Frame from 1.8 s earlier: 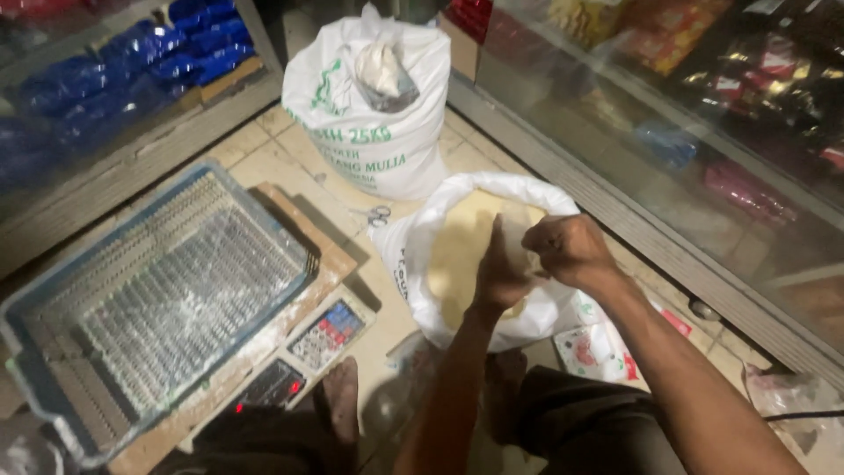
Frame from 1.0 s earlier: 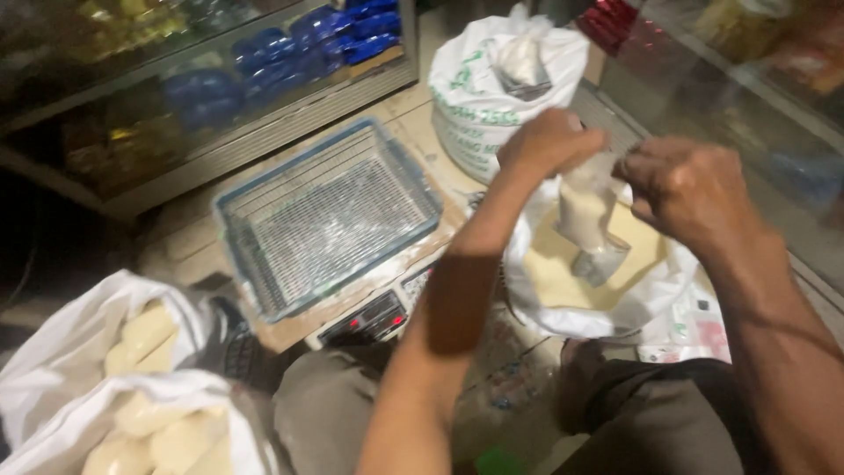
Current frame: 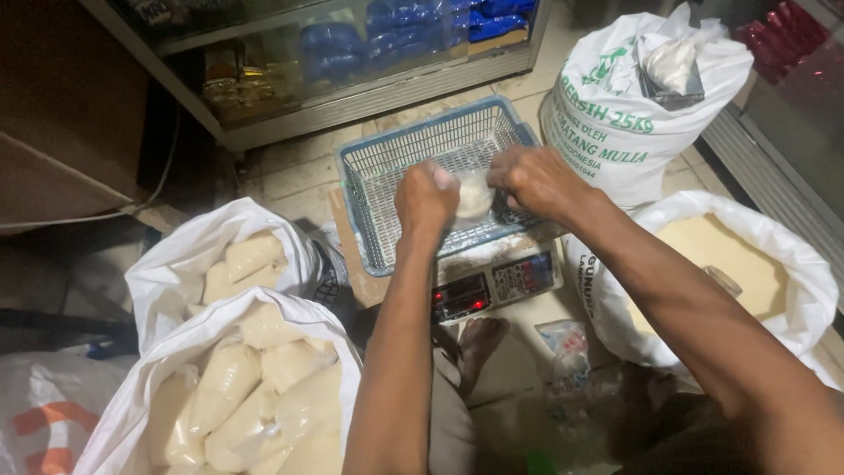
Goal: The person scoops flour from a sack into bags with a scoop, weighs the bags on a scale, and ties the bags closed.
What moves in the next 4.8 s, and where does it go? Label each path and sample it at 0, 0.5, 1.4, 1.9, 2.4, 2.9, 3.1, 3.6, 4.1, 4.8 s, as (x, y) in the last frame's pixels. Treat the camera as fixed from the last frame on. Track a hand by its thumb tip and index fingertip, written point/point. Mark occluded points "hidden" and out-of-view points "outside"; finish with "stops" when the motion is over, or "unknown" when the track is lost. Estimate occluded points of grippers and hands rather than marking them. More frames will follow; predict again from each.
small clear plastic bag of flour: (472, 195) (486, 216) (481, 218) (498, 222) stops
metal scoop with wooden handle: (720, 281) (720, 281) (720, 281) (720, 281) (720, 281) (720, 281) (720, 281) (725, 285) (697, 293) (759, 254)
left hand: (456, 184)/(449, 185) (475, 206)/(469, 206) (475, 224)/(468, 213) (449, 178)/(441, 176) (438, 166)/(436, 168) (517, 220)/(508, 234) (566, 266)/(571, 260) (663, 328)/(660, 324) (744, 363)/(742, 360) (704, 329)/(692, 323)
right hand: (505, 203)/(505, 193) (491, 204)/(496, 212) (501, 210)/(495, 212) (515, 199)/(512, 195) (529, 203)/(527, 195) (533, 218)/(535, 209) (558, 233)/(564, 236) (669, 296)/(666, 290) (715, 294)/(722, 291) (790, 251)/(808, 241)

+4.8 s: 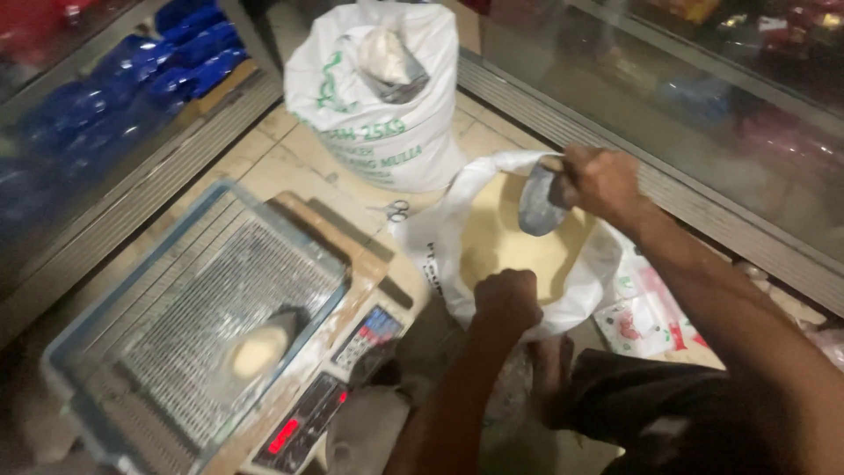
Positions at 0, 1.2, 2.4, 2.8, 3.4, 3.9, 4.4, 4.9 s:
small clear plastic bag of flour: (256, 352) (255, 350) (263, 333) (253, 335) (273, 315) (257, 335) (261, 332) (265, 322)
metal scoop with wooden handle: (542, 198) (224, 320) (250, 330) (230, 353) (288, 306) (320, 290) (355, 275) (479, 221)
left hand: (534, 296)/(524, 294) (231, 374)/(219, 360) (253, 365)/(239, 340) (240, 367)/(252, 338) (235, 336)/(251, 320) (218, 361)/(233, 332) (227, 358)/(243, 331) (224, 339)/(234, 321)
right hand: (563, 179)/(571, 164) (257, 240)/(225, 241) (284, 288)/(269, 274) (271, 311)/(252, 280) (339, 287)/(317, 242) (365, 282)/(359, 243) (398, 274)/(394, 238) (518, 232)/(519, 201)

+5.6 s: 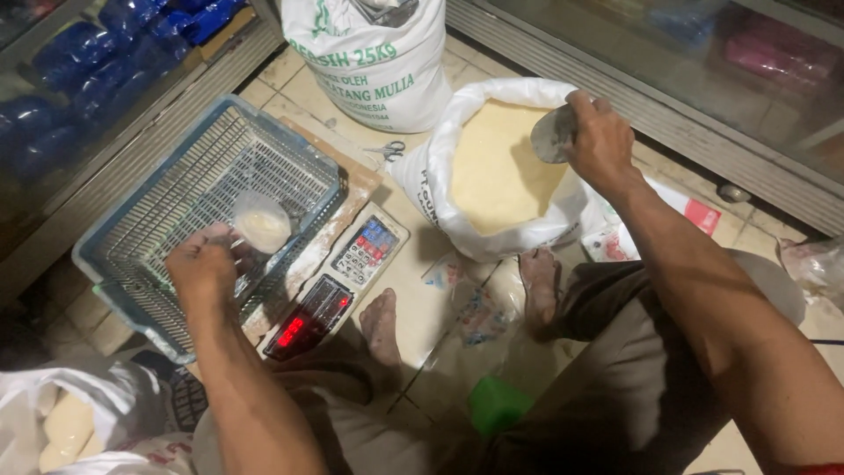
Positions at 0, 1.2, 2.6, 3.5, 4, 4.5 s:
metal scoop with wooden handle: (554, 135) (267, 193) (309, 181) (315, 173) (363, 152) (493, 128)
left hand: (223, 238)/(228, 229) (240, 245)/(236, 227) (219, 242)/(210, 225) (214, 243)/(208, 228) (233, 238)/(228, 227) (232, 244)/(219, 233)
right hand: (580, 137)/(570, 104) (298, 163)/(257, 141) (339, 178)/(329, 140) (348, 169)/(343, 137) (399, 153)/(394, 121) (523, 137)/(527, 104)

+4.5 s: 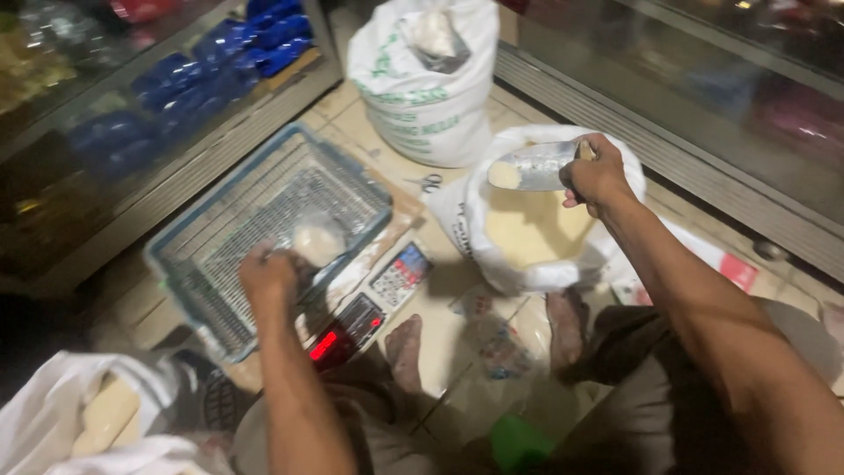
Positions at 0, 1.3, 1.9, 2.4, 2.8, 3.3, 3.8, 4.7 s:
small clear plastic bag of flour: (318, 240) (320, 238) (312, 243) (301, 245) (314, 242) (313, 240) (312, 240) (324, 234)
metal scoop with wooden handle: (537, 168) (420, 174) (333, 211) (339, 214) (352, 205) (362, 200) (363, 199) (427, 181)
right hand: (566, 178)/(570, 148) (459, 166)/(444, 135) (362, 193)/(337, 172) (367, 205)/(348, 180) (385, 197)/(370, 166) (394, 194)/(385, 162) (397, 196)/(390, 165) (457, 182)/(457, 155)

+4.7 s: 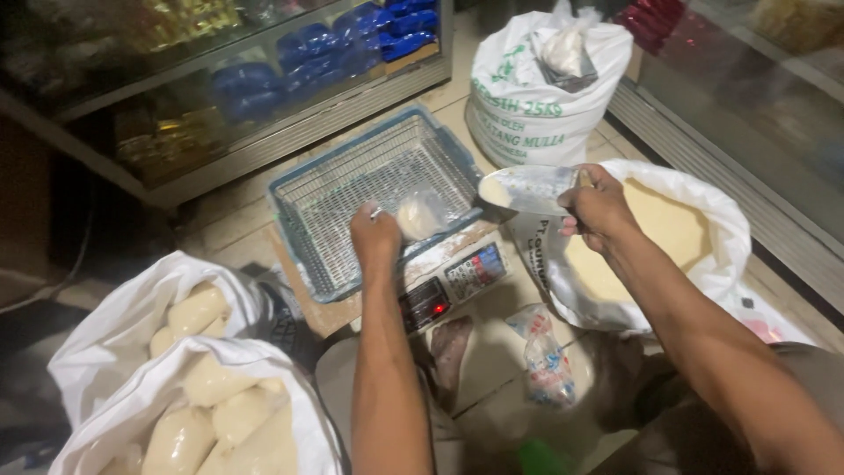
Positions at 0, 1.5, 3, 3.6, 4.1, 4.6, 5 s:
metal scoop with wooden handle: (530, 190) (637, 203) (452, 205) (468, 203) (509, 200) (650, 213) (687, 230)
right hand: (561, 198)/(568, 172) (674, 218)/(675, 185) (482, 207)/(478, 175) (496, 206)/(498, 176) (540, 209)/(544, 186) (682, 220)/(691, 199) (714, 239)/(719, 214)

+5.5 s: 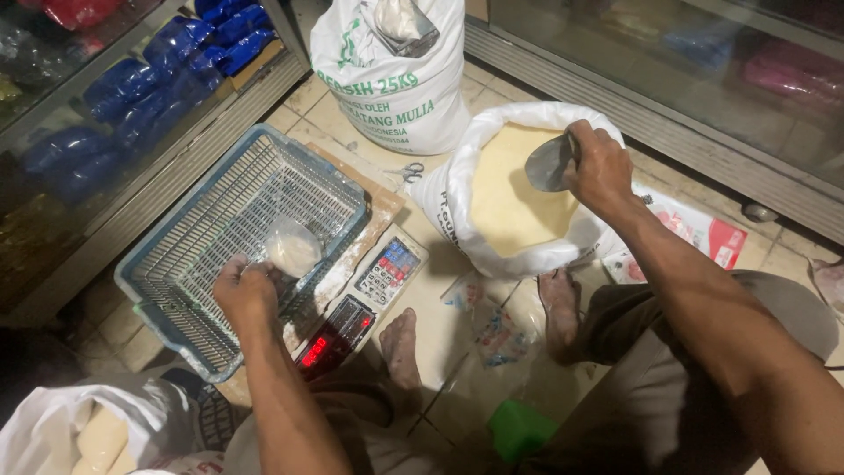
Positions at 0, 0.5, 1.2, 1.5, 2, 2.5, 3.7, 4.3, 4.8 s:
small clear plastic bag of flour: (293, 249) (289, 248) (280, 257) (279, 260) (270, 264) (279, 259) (282, 257) (282, 254) (285, 251)
metal scoop with wooden handle: (550, 162) (449, 169) (296, 226) (285, 236) (298, 229) (319, 214) (323, 215) (334, 202) (364, 189)
left hand: (266, 265)/(245, 257) (254, 265)/(241, 256) (253, 275)/(246, 259) (254, 275)/(249, 257) (245, 274)/(238, 253) (236, 273)/(227, 256) (234, 270)/(223, 257) (232, 271)/(222, 257) (240, 263)/(229, 253)
right hand: (575, 162)/(571, 140) (483, 157)/(469, 134) (324, 203)/(296, 181) (312, 220)/(285, 199) (327, 214)/(304, 192) (351, 206)/(339, 173) (354, 212)/(346, 181) (365, 199)/(359, 171) (398, 186)/(391, 161)

